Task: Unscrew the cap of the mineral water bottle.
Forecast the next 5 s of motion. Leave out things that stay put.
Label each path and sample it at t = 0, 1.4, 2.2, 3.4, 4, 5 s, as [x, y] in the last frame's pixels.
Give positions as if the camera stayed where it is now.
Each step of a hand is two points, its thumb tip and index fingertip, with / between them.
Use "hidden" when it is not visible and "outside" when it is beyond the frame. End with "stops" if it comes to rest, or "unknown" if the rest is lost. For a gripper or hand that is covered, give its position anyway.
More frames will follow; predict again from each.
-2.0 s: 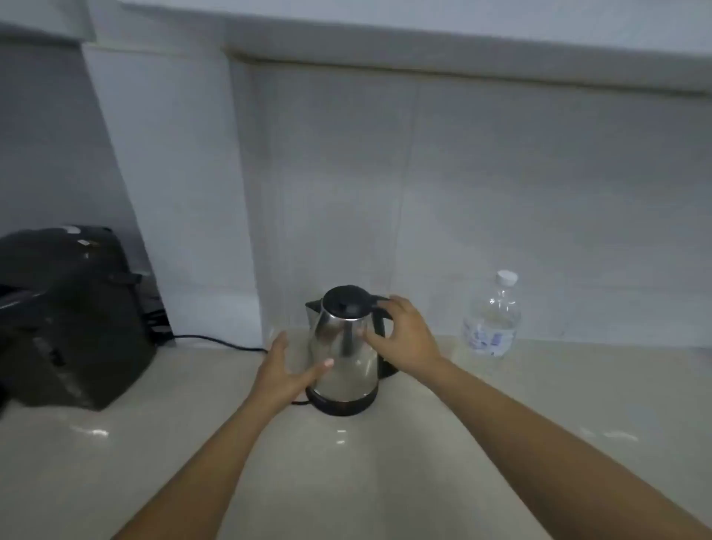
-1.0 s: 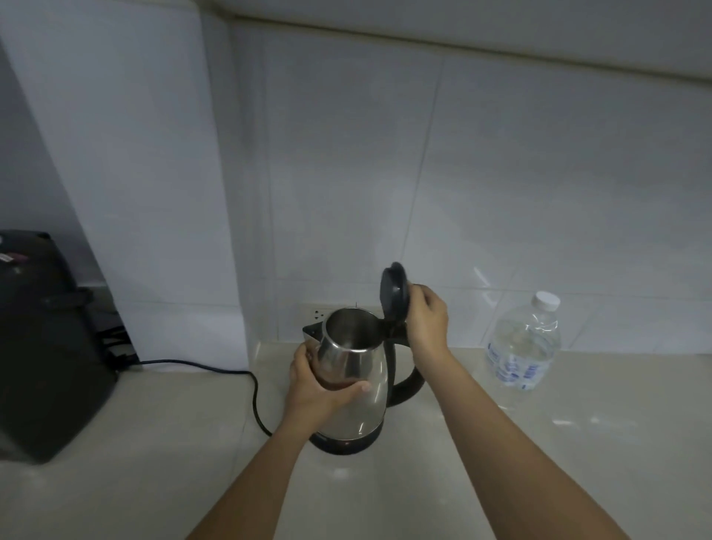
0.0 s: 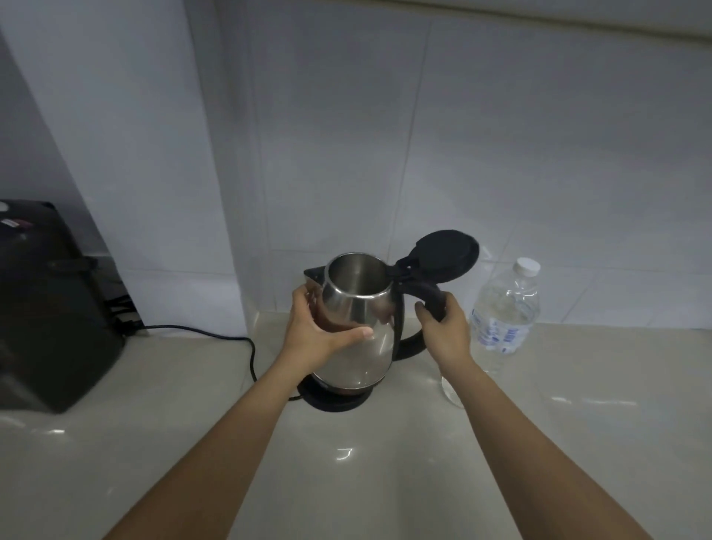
steel electric kettle with black hinged lid: [354, 328] [361, 459] stops
clear plastic water bottle: [496, 334] [496, 334] [532, 397] [555, 510] [557, 498] [545, 486]
white bottle cap: [527, 267] [527, 267] [575, 319] [646, 441] [645, 419] outside
left hand: [369, 332]/[318, 280] [424, 445]/[313, 376] [589, 355]/[499, 286] [695, 450]/[622, 420] [671, 415]/[609, 392] outside/[445, 520]
right hand: [419, 303]/[424, 295] [514, 391]/[523, 372] [505, 412]/[528, 367] [511, 514]/[551, 476] [514, 513]/[553, 473] [499, 511]/[554, 466]

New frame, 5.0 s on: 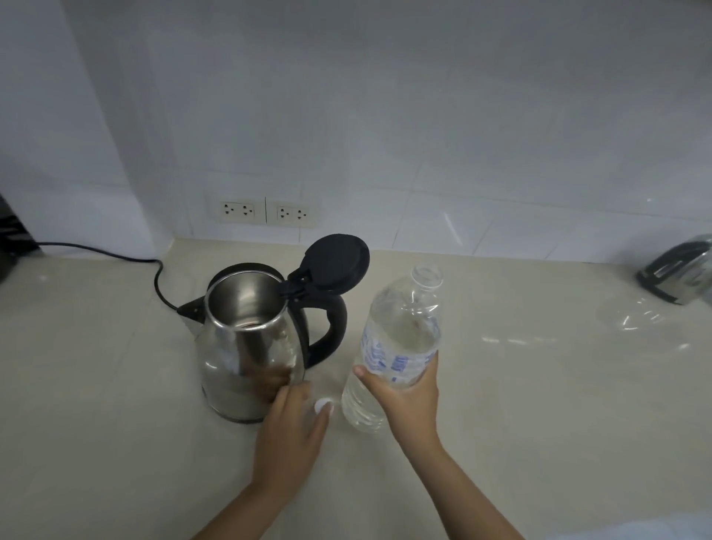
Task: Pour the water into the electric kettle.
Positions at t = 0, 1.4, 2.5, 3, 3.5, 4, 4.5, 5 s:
steel electric kettle with black hinged lid: [250, 351] [287, 338] stops
clear plastic water bottle: [394, 354] [422, 320] [436, 312] [441, 312] [449, 310] [457, 303] stops
left hand: [331, 407]/[319, 393] [312, 358]/[236, 310] stops
right hand: [353, 375]/[403, 339] [428, 337]/[434, 299] [451, 326]/[443, 283] [456, 330]/[443, 283] [465, 327]/[451, 280] [474, 322]/[459, 272] stops

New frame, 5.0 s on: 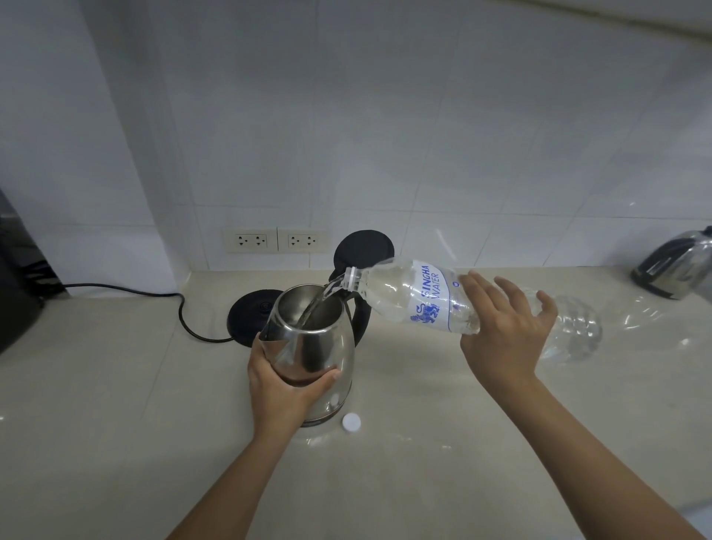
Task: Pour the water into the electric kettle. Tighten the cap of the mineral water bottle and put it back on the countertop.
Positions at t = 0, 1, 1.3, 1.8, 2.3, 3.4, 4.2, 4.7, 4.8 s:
clear plastic water bottle: [473, 305] [467, 314] [450, 318] [437, 325] [412, 340] [415, 342] [414, 344] [403, 363] [403, 366]
white bottle cap: [352, 422] [352, 422] [352, 422] [352, 422] [352, 422] [423, 254] [442, 262] [443, 280] [444, 284]
left hand: [339, 376]/[265, 334] [339, 375]/[267, 335] [340, 376]/[267, 332] [341, 376]/[267, 331] [330, 382]/[261, 361] [433, 252]/[414, 233] [452, 257]/[448, 249] [461, 306]/[459, 312] [461, 314]/[467, 316]
right hand: [487, 322]/[470, 275] [480, 332]/[465, 285] [458, 335]/[449, 292] [414, 339]/[444, 313] [380, 353]/[422, 329] [396, 391]/[408, 345] [388, 385]/[414, 345] [400, 417]/[382, 371] [405, 420]/[381, 375]

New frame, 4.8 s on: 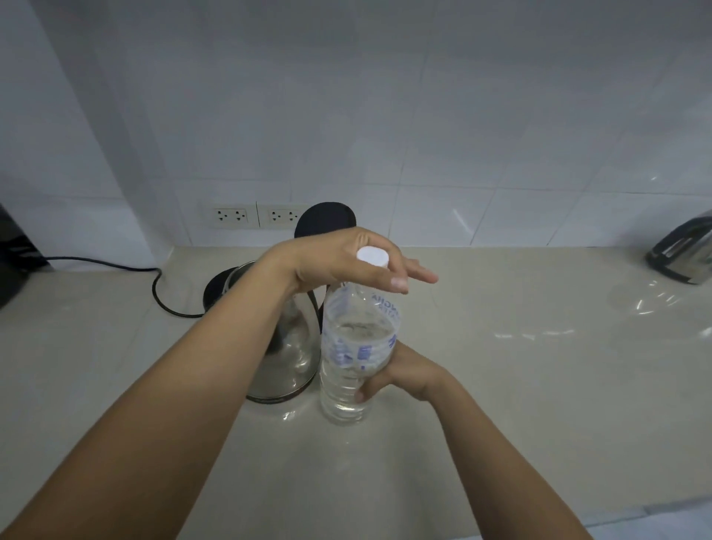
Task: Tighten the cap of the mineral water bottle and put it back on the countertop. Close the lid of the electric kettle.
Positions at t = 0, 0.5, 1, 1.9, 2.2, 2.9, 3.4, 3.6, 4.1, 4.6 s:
steel electric kettle with black hinged lid: [274, 334] [274, 334] [271, 331] [247, 325] [245, 326] [244, 327] [244, 327] [251, 324] [249, 325] [223, 238]
clear plastic water bottle: [357, 346] [385, 298] [395, 263] stops
white bottle cap: [373, 257] [407, 216] [411, 191] stops
left hand: [404, 292]/[408, 294] [280, 313]/[207, 283] [290, 335]/[219, 294] [249, 330]/[221, 286] [247, 329]/[222, 285] [247, 332]/[219, 286] [247, 332]/[222, 287] [244, 334]/[222, 287] [238, 327]/[216, 299] [204, 236]/[201, 215]
right hand: [358, 401]/[339, 354] [354, 325]/[390, 303] [369, 293]/[417, 300] [213, 281]/[222, 235] [207, 295]/[220, 251] [230, 254]/[242, 243] [216, 258]/[236, 245] [289, 231]/[278, 226] [334, 271]/[313, 277] [306, 197]/[287, 204]

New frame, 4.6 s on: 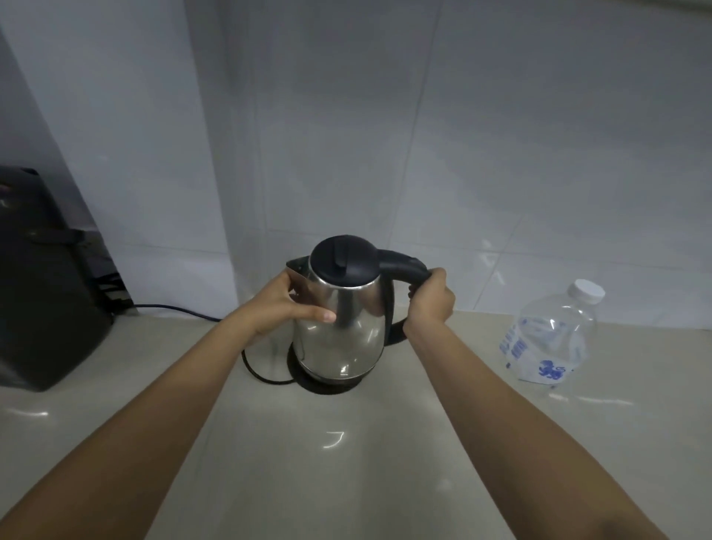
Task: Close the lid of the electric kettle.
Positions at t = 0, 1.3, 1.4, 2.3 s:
left hand: [336, 321]/[319, 286] [328, 321]/[314, 290] [328, 320]/[313, 290] [334, 337]/[298, 305]
right hand: [432, 274]/[411, 280] [401, 271]/[391, 280] [401, 270]/[391, 280] [386, 332]/[417, 284]

